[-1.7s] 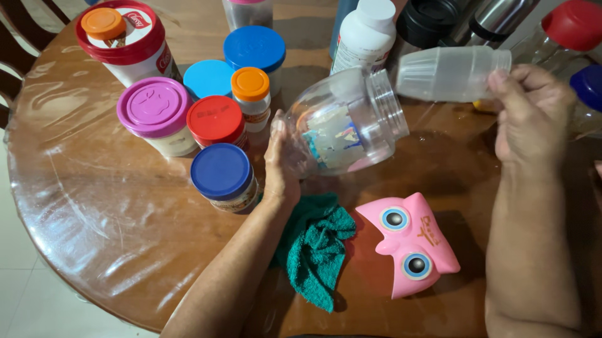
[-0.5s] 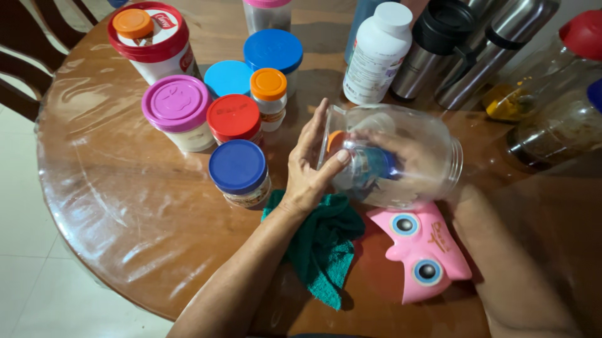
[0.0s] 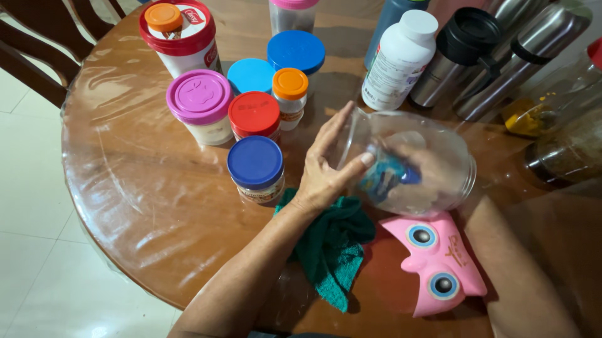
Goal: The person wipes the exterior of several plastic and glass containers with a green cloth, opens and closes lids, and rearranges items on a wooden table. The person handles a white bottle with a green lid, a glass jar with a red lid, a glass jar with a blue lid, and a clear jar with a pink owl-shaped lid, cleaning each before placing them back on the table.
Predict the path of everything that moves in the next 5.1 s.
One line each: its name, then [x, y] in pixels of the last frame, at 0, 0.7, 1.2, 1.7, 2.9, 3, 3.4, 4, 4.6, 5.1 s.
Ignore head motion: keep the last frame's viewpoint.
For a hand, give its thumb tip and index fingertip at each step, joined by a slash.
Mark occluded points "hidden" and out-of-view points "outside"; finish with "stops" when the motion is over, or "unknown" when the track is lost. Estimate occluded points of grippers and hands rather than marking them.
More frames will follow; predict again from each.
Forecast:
large clear plastic jar: [407, 162] [394, 144] [377, 135] [371, 117] [381, 139] [376, 136] [347, 96] [372, 114] [373, 125] [384, 99]
small jar with blue lid and teal label: [390, 175] [419, 147] [451, 164] [372, 178] [372, 182] [372, 182] [372, 182] [367, 179] [300, 163] [300, 163]
small loose orange lid: [362, 150] [380, 157] [378, 156] [380, 141] [393, 155] [404, 151] [395, 154] [375, 157] stops
left hand: [368, 160]/[349, 106] [360, 149]/[335, 92] [339, 136]/[315, 82] [320, 127]/[291, 80] [340, 142]/[312, 86] [337, 140]/[308, 84] [305, 116]/[258, 75] [333, 130]/[289, 87] [334, 132]/[296, 93] [338, 133]/[318, 100]
right hand: [389, 157]/[373, 145] [443, 134]/[417, 131] [471, 173]/[443, 145] [394, 179]/[388, 141] [416, 176]/[402, 165] [420, 172]/[408, 156] [413, 152]/[412, 138] [385, 195]/[368, 154] [427, 201]/[414, 174] [411, 183]/[406, 166]

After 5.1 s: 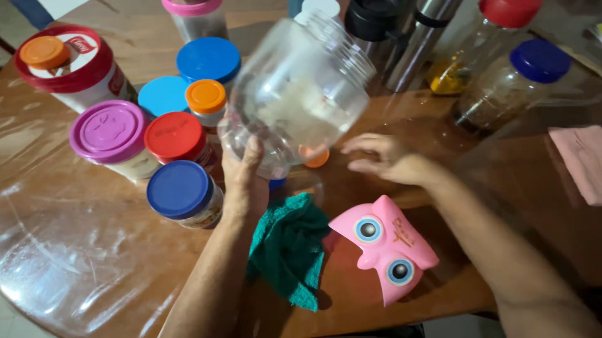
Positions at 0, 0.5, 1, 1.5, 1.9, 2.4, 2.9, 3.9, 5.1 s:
large clear plastic jar: [299, 96] [301, 92] [303, 96] [294, 88] [286, 77] [318, 97] [378, 188] [301, 128] [325, 89]
green cloth: [290, 246] [290, 246] [290, 246] [283, 264] [311, 154] [403, 66] [358, 109] [390, 110] [300, 97]
left hand: [257, 141]/[237, 107] [258, 140]/[240, 107] [262, 140]/[246, 114] [242, 133]/[262, 114] [230, 147]/[282, 128] [247, 150]/[315, 131] [287, 169]/[307, 127] [225, 140]/[229, 97] [278, 151]/[252, 107]
right hand: [354, 169]/[346, 153] [377, 194]/[363, 179] [319, 302]/[265, 268] [320, 263]/[299, 257] [328, 180]/[328, 142] [413, 68]/[397, 43] [380, 111]/[317, 95] [401, 117]/[407, 82] [295, 129]/[289, 80]

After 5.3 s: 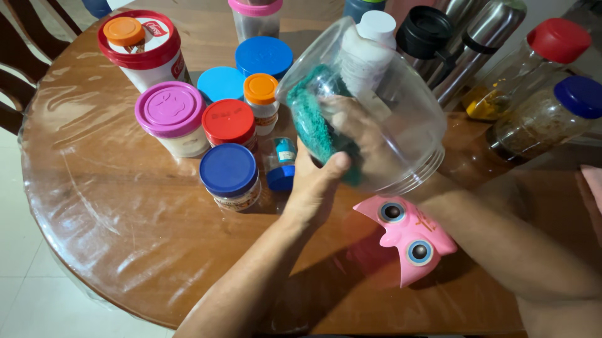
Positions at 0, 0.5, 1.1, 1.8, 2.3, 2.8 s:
large clear plastic jar: [365, 105] [359, 101] [365, 90] [360, 108] [356, 96] [371, 97]
green cloth: [320, 122] [355, 150] [343, 115] [326, 132] [358, 117] [347, 110]
left hand: [338, 156]/[326, 117] [313, 145]/[313, 104] [337, 156]/[311, 107] [338, 142]/[324, 115] [336, 127]/[320, 99] [358, 130]/[334, 104]
right hand: [324, 155]/[321, 117] [335, 167]/[332, 133] [349, 116]/[337, 103] [325, 155]/[315, 124] [375, 119]/[355, 106] [347, 135]/[342, 104]

